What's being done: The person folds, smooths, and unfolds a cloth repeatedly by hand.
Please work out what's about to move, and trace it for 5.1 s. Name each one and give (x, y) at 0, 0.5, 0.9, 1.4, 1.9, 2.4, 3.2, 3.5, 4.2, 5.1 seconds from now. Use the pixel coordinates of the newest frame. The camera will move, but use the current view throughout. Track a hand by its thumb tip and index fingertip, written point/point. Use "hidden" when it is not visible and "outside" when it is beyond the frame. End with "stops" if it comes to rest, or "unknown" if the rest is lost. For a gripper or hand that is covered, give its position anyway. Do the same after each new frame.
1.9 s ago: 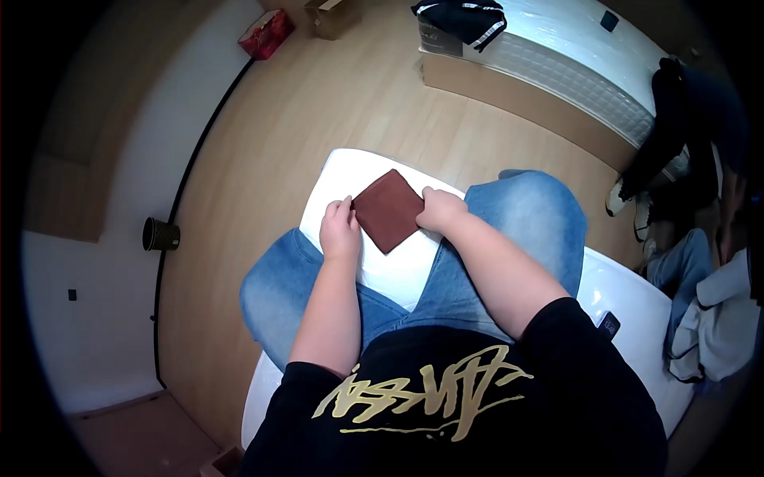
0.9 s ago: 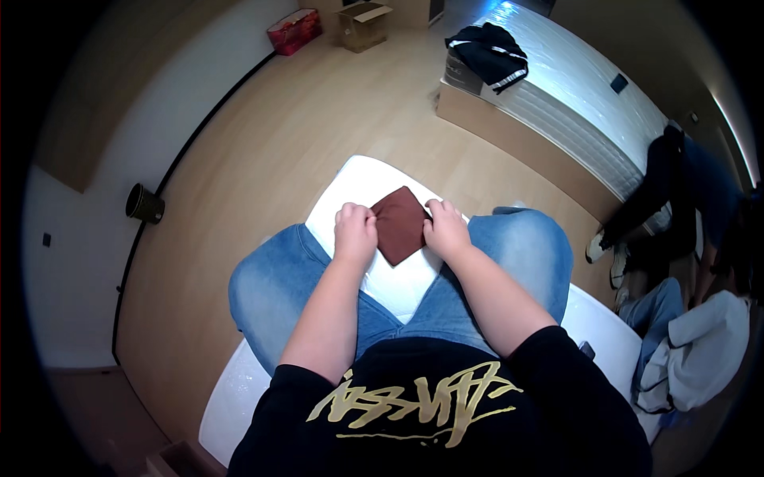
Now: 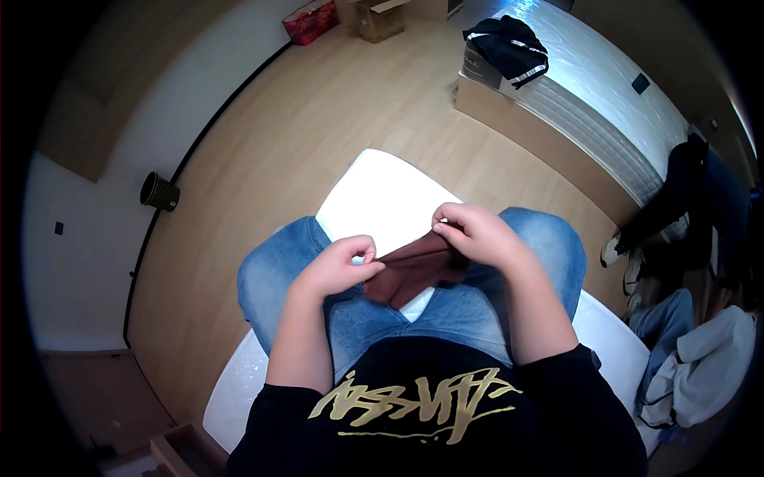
brown cloth: (412, 267) (420, 257) (417, 262) (385, 163) (399, 225) (402, 220) (399, 219) (402, 218) (400, 214) (397, 203)
left hand: (379, 267)/(363, 266) (407, 265)/(410, 231) (364, 254)/(361, 250) (298, 188)/(296, 181) (348, 244)/(349, 245) (348, 201)/(343, 203) (355, 252)/(330, 223) (345, 249)/(336, 221) (346, 251)/(349, 244) (325, 214)/(322, 205)
right hand: (439, 228)/(439, 225) (417, 266)/(403, 257) (476, 244)/(466, 236) (487, 180)/(491, 177) (462, 236)/(462, 237) (446, 191)/(454, 191) (451, 218)/(461, 190) (461, 225)/(462, 195) (460, 218)/(458, 185) (465, 184)/(460, 176)

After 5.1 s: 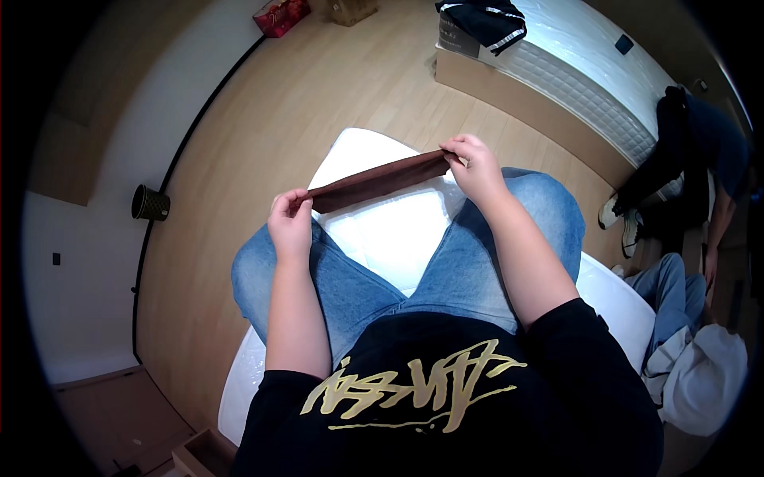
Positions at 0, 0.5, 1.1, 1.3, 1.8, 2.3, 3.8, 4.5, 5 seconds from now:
left hand: (308, 201)/(304, 193) (294, 206)/(287, 200) (357, 243)/(353, 234) (356, 246)/(353, 232) (348, 235)/(346, 230) (282, 168)/(284, 164) (322, 182)/(321, 182) (354, 183)/(341, 161) (384, 205)/(373, 176)
right hand: (448, 155)/(442, 147) (449, 153)/(449, 151) (435, 213)/(432, 207) (438, 219)/(435, 212) (437, 201)/(432, 196) (443, 129)/(435, 125) (431, 150)/(435, 151) (406, 164)/(411, 140) (390, 199)/(387, 166)

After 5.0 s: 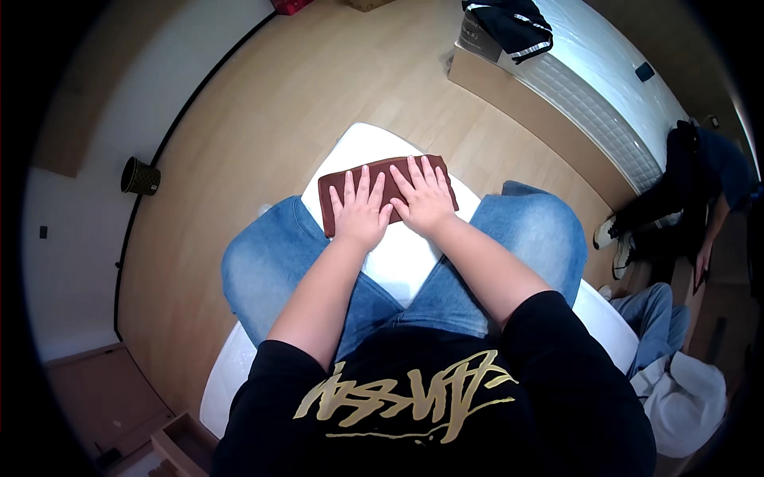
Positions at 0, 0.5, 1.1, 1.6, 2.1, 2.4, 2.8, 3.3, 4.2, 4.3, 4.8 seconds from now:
brown cloth: (387, 191) (392, 204) (391, 203) (392, 203) (394, 206) (392, 210) (397, 210) (415, 205) (425, 212) (427, 211) (425, 203)
left hand: (388, 206)/(380, 175) (394, 232)/(387, 197) (397, 234)/(392, 198) (367, 215)/(342, 188) (335, 195)/(326, 192) (335, 197)/(330, 197) (342, 189)/(338, 184) (383, 169)/(381, 167) (433, 169)/(427, 171) (434, 166)/(427, 169) (433, 212)/(430, 179)
right hand: (395, 201)/(396, 167) (399, 227)/(401, 193) (393, 226)/(393, 189) (417, 204)/(436, 173) (362, 249)/(351, 241) (348, 250)/(342, 246) (361, 253)/(366, 247) (405, 237)/(413, 235) (450, 233)/(449, 228) (451, 232)/(449, 228) (446, 224)/(452, 222)

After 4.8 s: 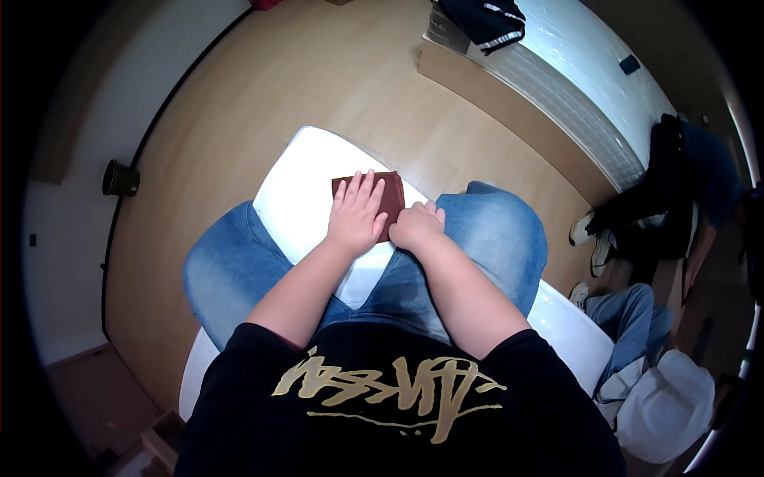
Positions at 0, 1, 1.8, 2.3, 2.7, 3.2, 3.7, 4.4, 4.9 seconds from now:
brown cloth: (376, 205) hidden (362, 209) (352, 215) (352, 210) (350, 206) (348, 207) (354, 208) (355, 187)
left hand: (383, 214)/(380, 180) (357, 270)/(349, 231) (307, 203)/(307, 198) (311, 210)/(310, 215) (325, 217)/(315, 207) (324, 211)/(320, 217) (323, 216)/(320, 201) (338, 229)/(325, 181) (378, 219)/(365, 176)

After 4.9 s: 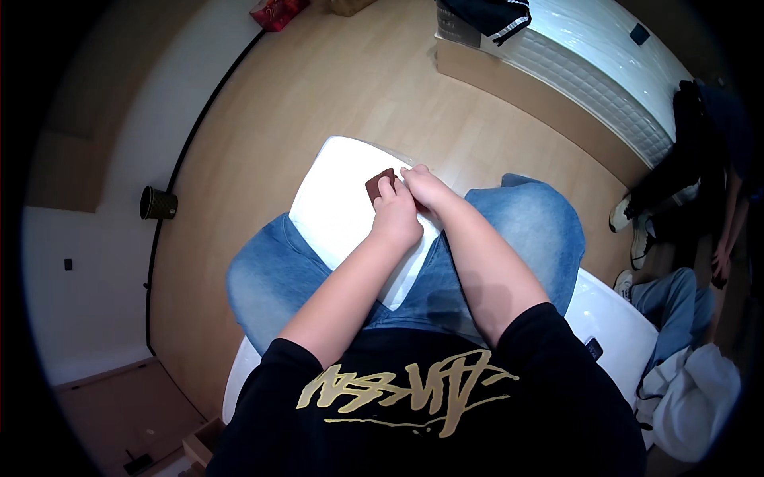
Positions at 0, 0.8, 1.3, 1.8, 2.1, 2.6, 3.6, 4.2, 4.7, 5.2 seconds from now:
brown cloth: (388, 191) (398, 210) (401, 206) (406, 204) (405, 208) (410, 212) (409, 228) (404, 226) (398, 221) (399, 219)
left hand: (413, 220)/(397, 179) (407, 226)/(391, 188) (362, 207)/(358, 198) (393, 210)/(390, 207) (394, 215)/(392, 209) (391, 218)/(391, 211) (397, 233)/(392, 215) (390, 232)/(390, 215) (383, 229)/(379, 214) (388, 217)/(378, 214)
right hand: (402, 170)/(407, 176) (390, 187)/(388, 168) (420, 185)/(422, 178) (413, 198)/(417, 194) (411, 202)/(411, 195) (415, 208)/(409, 199) (423, 231)/(421, 223) (422, 216)/(421, 211) (406, 211)/(409, 207) (400, 217)/(404, 209)

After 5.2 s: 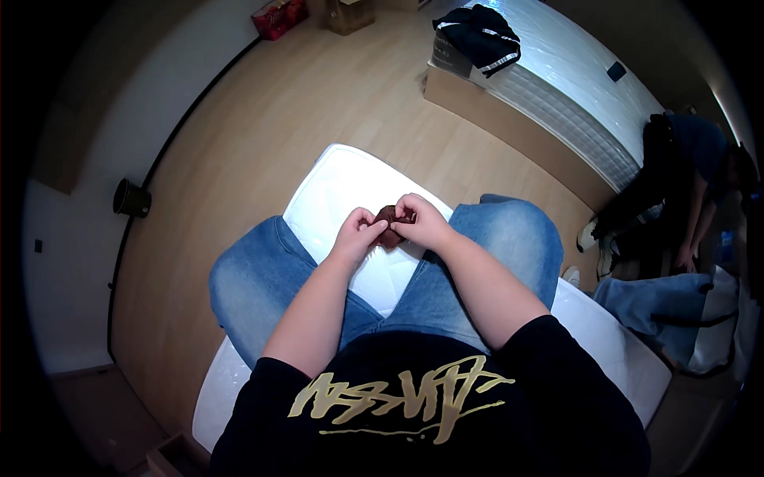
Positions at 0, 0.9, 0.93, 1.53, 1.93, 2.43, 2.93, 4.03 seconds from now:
brown cloth: (390, 228) (389, 198) (388, 194) (378, 193) (368, 202) (361, 202) (354, 212) (358, 202)
left hand: (381, 225)/(372, 221) (339, 200)/(337, 202) (329, 198)/(327, 200) (301, 203)/(292, 200) (398, 229)/(378, 203) (387, 227)/(379, 212) (358, 232)/(374, 227) (292, 246)/(296, 242)
right hand: (393, 225)/(397, 218) (445, 176)/(440, 175) (451, 173)/(445, 171) (456, 168)/(443, 165) (413, 195)/(404, 194) (389, 224)/(373, 218) (403, 226)/(398, 220) (444, 219)/(445, 215)

